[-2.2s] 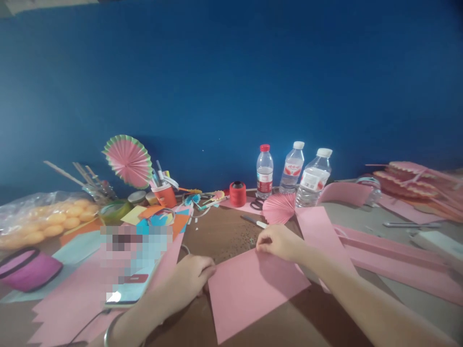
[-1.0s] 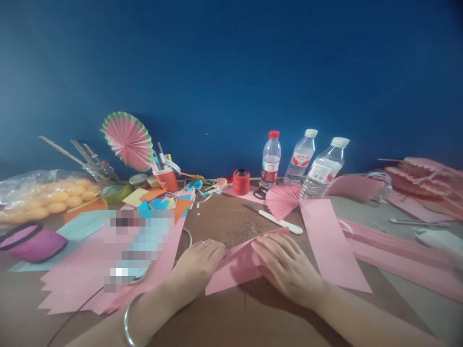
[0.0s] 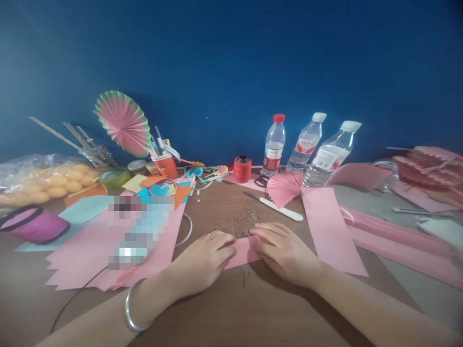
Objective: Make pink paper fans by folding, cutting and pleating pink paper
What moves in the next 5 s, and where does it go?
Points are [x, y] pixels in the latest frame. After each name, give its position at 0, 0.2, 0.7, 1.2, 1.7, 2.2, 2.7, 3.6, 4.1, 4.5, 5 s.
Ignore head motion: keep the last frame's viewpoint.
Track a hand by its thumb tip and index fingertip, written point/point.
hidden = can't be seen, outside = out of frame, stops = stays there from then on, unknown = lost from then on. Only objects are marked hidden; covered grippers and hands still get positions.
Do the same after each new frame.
pink paper sheet: [242, 251] [243, 250] [247, 232] [249, 232] [246, 231] [248, 230] [245, 223] [246, 227] [249, 230] stops
left hand: [226, 257]/[235, 255] [223, 256]/[234, 239] [217, 240]/[225, 241] [212, 237]/[222, 238] [209, 236]/[218, 239] [209, 237]/[219, 240] [215, 229]/[214, 220] [215, 232]/[215, 229] [208, 235]/[214, 237] [208, 234]/[221, 232] [205, 233]/[216, 233]
right hand: [263, 249]/[255, 247] [262, 250]/[253, 231] [275, 233]/[272, 233] [278, 235]/[272, 231] [275, 231]/[274, 231] [278, 232]/[276, 233] [277, 229]/[274, 214] [277, 235]/[279, 226] [289, 233]/[279, 229] [289, 232]/[287, 238] [286, 232]/[279, 230]

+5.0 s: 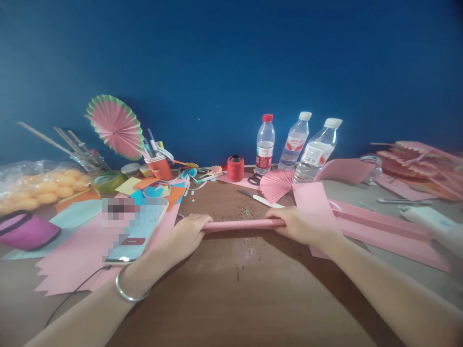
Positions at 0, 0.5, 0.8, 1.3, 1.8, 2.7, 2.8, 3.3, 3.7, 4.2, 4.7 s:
left hand: [199, 231]/[211, 231] [202, 236]/[210, 231] [203, 234]/[224, 233] [217, 239]/[228, 238] [220, 243]/[239, 239] [220, 239]/[236, 239] [220, 239]/[236, 239] [224, 239]/[236, 238] [224, 239]/[236, 239] [225, 238]/[235, 237] [220, 242]/[237, 238]
right hand: [278, 226]/[271, 225] [274, 232]/[264, 223] [271, 228]/[255, 227] [264, 237]/[259, 236] [257, 235]/[247, 236] [271, 225]/[268, 233] [272, 225]/[266, 230] [270, 223]/[270, 222] [273, 227]/[267, 221] [272, 229]/[267, 219] [275, 224]/[250, 228]

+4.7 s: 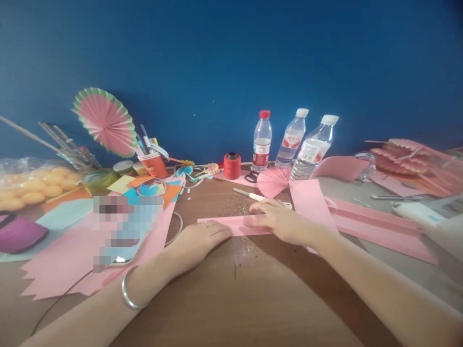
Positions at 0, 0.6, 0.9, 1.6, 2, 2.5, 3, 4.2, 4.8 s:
pink paper sheet: [237, 226] [234, 227] [233, 227] [233, 227] [233, 227] [233, 227] [232, 227] [235, 227] [229, 229]
left hand: [216, 240]/[233, 236] [212, 235]/[223, 236] [196, 236]/[211, 235] [197, 243]/[206, 245] [194, 236]/[202, 241] unknown
right hand: [271, 222]/[246, 226] [241, 233]/[243, 231] [242, 234]/[235, 228] [240, 232]/[236, 230] [240, 232]/[236, 231] [240, 231]/[235, 230] [239, 232]/[236, 232] [270, 225]/[261, 222] [230, 222]/[231, 215]

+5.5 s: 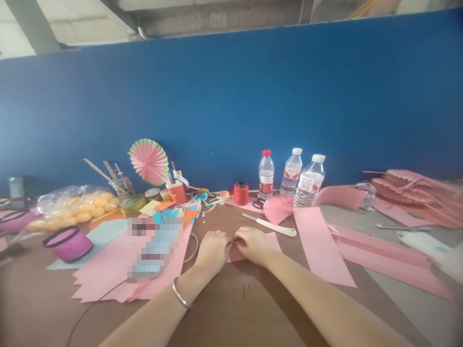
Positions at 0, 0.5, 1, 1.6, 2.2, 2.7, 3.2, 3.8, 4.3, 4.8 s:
pink paper sheet: [239, 252] [242, 253] [242, 255] [244, 257] [258, 233] [238, 229] [231, 227] [236, 241] [239, 248] [234, 258]
left hand: [234, 247]/[232, 239] [231, 246]/[232, 251] [231, 244]/[234, 250] [233, 244]/[236, 249] [207, 230]/[210, 235] unknown
right hand: [234, 243]/[237, 242] [252, 237]/[259, 238] [252, 240]/[249, 236] [246, 242]/[248, 250] [266, 226]/[263, 232] [261, 226]/[261, 231] [245, 248]/[243, 221] [247, 234]/[247, 239] [253, 242]/[238, 235] [236, 262]/[241, 222]

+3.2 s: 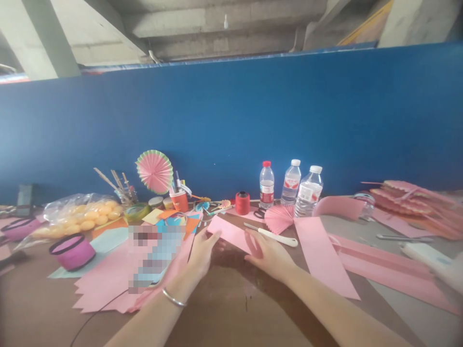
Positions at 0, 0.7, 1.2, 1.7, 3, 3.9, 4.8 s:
pink paper sheet: [234, 235] [239, 249] [242, 257] [237, 266] [241, 238] [239, 274] [250, 252]
left hand: [218, 228]/[219, 227] [232, 240]/[232, 238] [231, 241]/[232, 242] [237, 247]/[237, 242] [216, 231]/[215, 226] [217, 229]/[221, 223] [227, 236]/[234, 237]
right hand: [248, 258]/[246, 230] [249, 242]/[249, 248] [255, 251]/[241, 243] [239, 271]/[243, 231] [274, 225]/[273, 230] [281, 287]/[269, 295] [241, 294]/[250, 295]

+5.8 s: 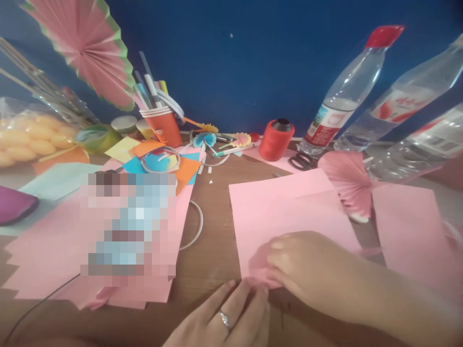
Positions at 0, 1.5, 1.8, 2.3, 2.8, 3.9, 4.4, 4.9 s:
left hand: [245, 320]/[265, 307] outside/[267, 312] [242, 338]/[263, 311] [236, 335]/[259, 305] [239, 340]/[257, 302] [245, 344]/[255, 306] [238, 321]/[256, 293] [231, 309]/[250, 287]

